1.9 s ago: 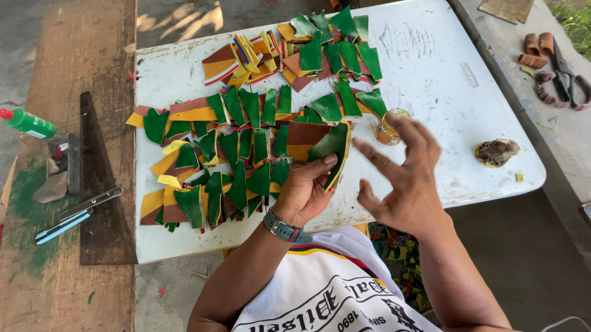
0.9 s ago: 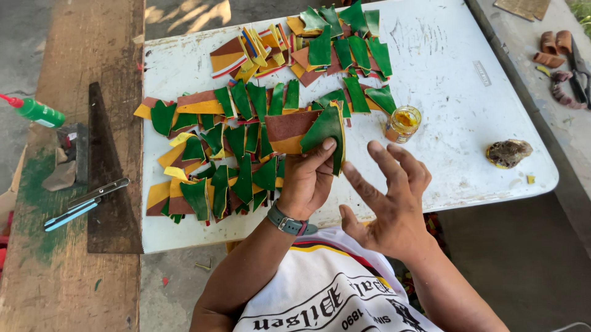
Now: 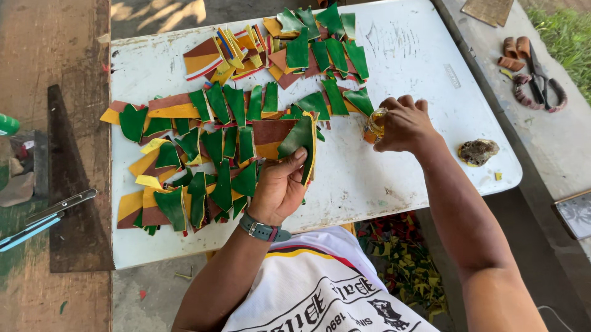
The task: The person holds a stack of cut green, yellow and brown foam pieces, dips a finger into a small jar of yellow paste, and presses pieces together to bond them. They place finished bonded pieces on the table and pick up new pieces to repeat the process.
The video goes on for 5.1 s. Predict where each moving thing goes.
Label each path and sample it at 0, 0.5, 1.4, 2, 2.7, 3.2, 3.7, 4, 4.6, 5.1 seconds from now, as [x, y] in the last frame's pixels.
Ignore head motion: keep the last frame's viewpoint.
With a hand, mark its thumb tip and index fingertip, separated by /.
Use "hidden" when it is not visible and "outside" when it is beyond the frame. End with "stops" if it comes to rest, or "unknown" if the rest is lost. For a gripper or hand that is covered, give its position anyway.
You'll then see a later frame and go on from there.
brown and yellow foam stack with triangular green piece: [287, 139] [303, 139] [301, 136] [289, 134] [283, 133] [284, 133] [293, 144] [295, 148] [267, 141] [148, 105]
left hand: [299, 154]/[297, 134] [318, 154]/[318, 135] [318, 150]/[318, 134] [310, 146]/[308, 129] [305, 145]/[298, 126] [305, 144]/[303, 128] [305, 159]/[303, 146] [303, 163]/[304, 151] [281, 150]/[273, 137] [169, 99]/[162, 98]
right hand: [380, 150]/[380, 130] [384, 210]/[375, 164] [351, 203]/[351, 163] [345, 232]/[334, 177] [346, 225]/[343, 185] [335, 232]/[321, 198] [329, 208]/[330, 164] [341, 224]/[328, 184] [363, 196]/[363, 157] [359, 186]/[368, 153]

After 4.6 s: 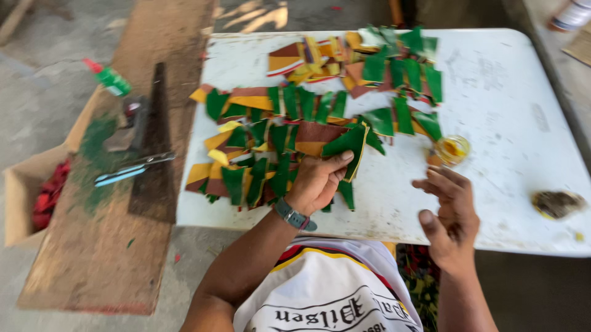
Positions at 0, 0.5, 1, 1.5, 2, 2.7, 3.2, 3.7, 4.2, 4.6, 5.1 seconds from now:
brown and yellow foam stack with triangular green piece: [332, 142] [235, 92] [240, 91] [243, 95] stops
yellow and green foam stack with red and white stripe: [285, 60] [285, 60] [285, 60] [285, 60] [289, 49] [282, 45] [345, 135] [377, 134] [369, 135] [375, 134] [409, 167]
left hand: [346, 153]/[341, 139] [254, 89]/[248, 87] [259, 82]/[248, 80] [244, 85]/[242, 97] [308, 54]/[289, 46] [279, 37]/[279, 39] [342, 114]/[351, 109] [375, 179]/[372, 157] [373, 146]/[376, 138] [377, 145]/[381, 139] [401, 182]/[402, 169]
right hand: [424, 211]/[430, 175] [416, 203]/[431, 174] [436, 203]/[450, 179] [439, 198]/[454, 174] [418, 195]/[433, 169] [435, 194]/[451, 173] [405, 152]/[428, 107] [398, 146]/[418, 116] [400, 158]/[421, 136] [401, 158]/[419, 139] [452, 168]/[493, 136]

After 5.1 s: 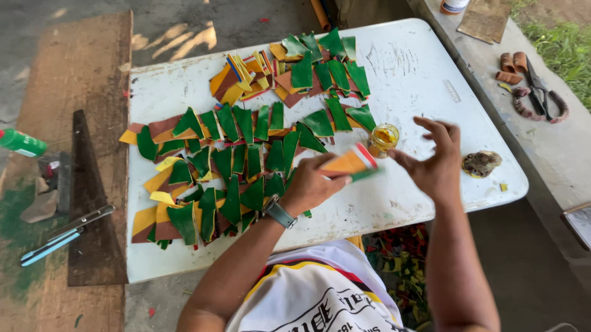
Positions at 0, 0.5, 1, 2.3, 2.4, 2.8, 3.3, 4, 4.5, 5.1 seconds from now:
yellow and green foam stack with red and white stripe: [352, 163] [358, 187] [308, 149] [315, 146] [312, 148] [304, 150] [313, 154] [307, 149] [324, 167] [318, 163]
left hand: [346, 181]/[345, 167] [343, 197]/[344, 188] [322, 162]/[317, 152] [325, 165]/[329, 151] [323, 165]/[326, 152] [318, 167]/[319, 154] [321, 170]/[326, 158] [314, 169]/[312, 159] [318, 181]/[324, 177] [311, 177]/[319, 174]
right hand: [387, 156]/[413, 120] [381, 167]/[383, 146] [421, 157]/[436, 130] [341, 173]/[363, 135] [352, 170]/[364, 138] [347, 184]/[358, 154] [342, 175]/[359, 149] [350, 187]/[363, 155] [358, 148]/[369, 114] [369, 181]/[371, 149]

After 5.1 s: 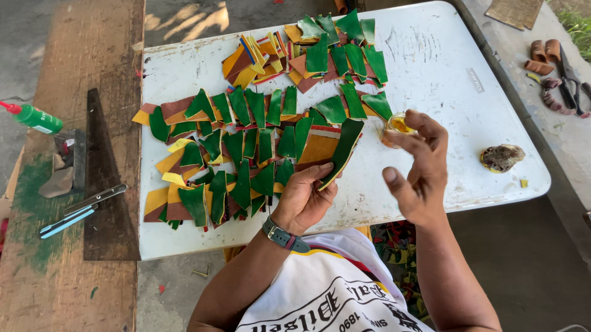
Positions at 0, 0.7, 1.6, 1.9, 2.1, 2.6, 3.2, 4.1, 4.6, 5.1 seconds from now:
right hand: [385, 170]/[389, 137] [355, 191]/[354, 157] [395, 159]/[393, 133] [416, 156]/[413, 131] [415, 191]/[410, 146] [364, 186]/[364, 141] [360, 180]/[365, 138] [368, 164]/[363, 131] [377, 158]/[379, 120] [352, 191]/[348, 159]

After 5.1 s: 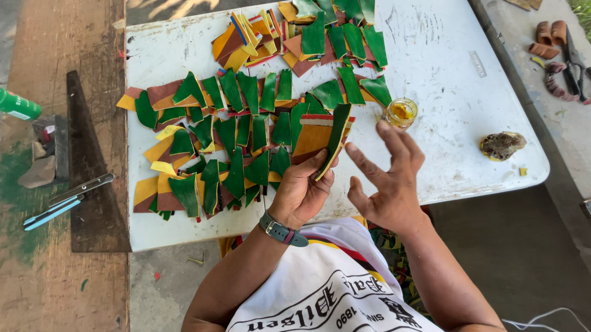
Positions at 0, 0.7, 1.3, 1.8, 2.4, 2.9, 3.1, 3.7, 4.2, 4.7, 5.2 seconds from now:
yellow and green foam stack with red and white stripe: [325, 136] [323, 134] [316, 133] [306, 129] [308, 122] [319, 126] [323, 129] [314, 130] [319, 133] [306, 129] [312, 131]
left hand: [320, 152]/[330, 144] [321, 149]/[328, 143] [317, 149]/[322, 141] [316, 144]/[318, 134] [313, 140]/[324, 128] [323, 146]/[331, 133] [328, 149]/[327, 134] [315, 149]/[317, 139] [321, 152]/[322, 142] [313, 149]/[312, 137] [316, 151]/[317, 140]
right hand: [351, 181]/[347, 148] [353, 176]/[351, 141] [353, 186]/[347, 164] [351, 180]/[359, 158] [338, 154]/[360, 124] [342, 158]/[366, 122] [349, 159]/[371, 124] [407, 134]/[406, 117] [369, 168]/[379, 121] [389, 146]/[401, 109] [400, 139]/[396, 116]

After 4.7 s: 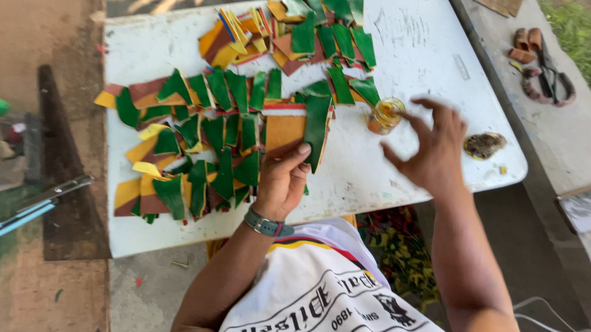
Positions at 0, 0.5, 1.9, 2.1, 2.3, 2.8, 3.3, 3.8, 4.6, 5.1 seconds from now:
yellow and green foam stack with red and white stripe: [298, 129] [304, 131] [318, 118] [317, 118] [313, 119] [326, 130] [317, 123] [312, 121] [308, 118] [302, 115]
left hand: [306, 149]/[305, 137] [309, 151]/[309, 139] [325, 139]/[321, 129] [324, 137]/[324, 124] [324, 141]/[315, 124] [329, 142]/[309, 143] [324, 138]/[306, 141] [312, 140]/[314, 128] [312, 140]/[311, 126] [309, 137]/[308, 125]
right hand: [381, 145]/[394, 109] [390, 140]/[386, 117] [362, 168]/[349, 138] [359, 175]/[351, 144] [355, 183]/[350, 142] [354, 189]/[346, 145] [350, 189]/[340, 153] [358, 201]/[350, 154] [352, 198]/[339, 152] [369, 172]/[370, 143]

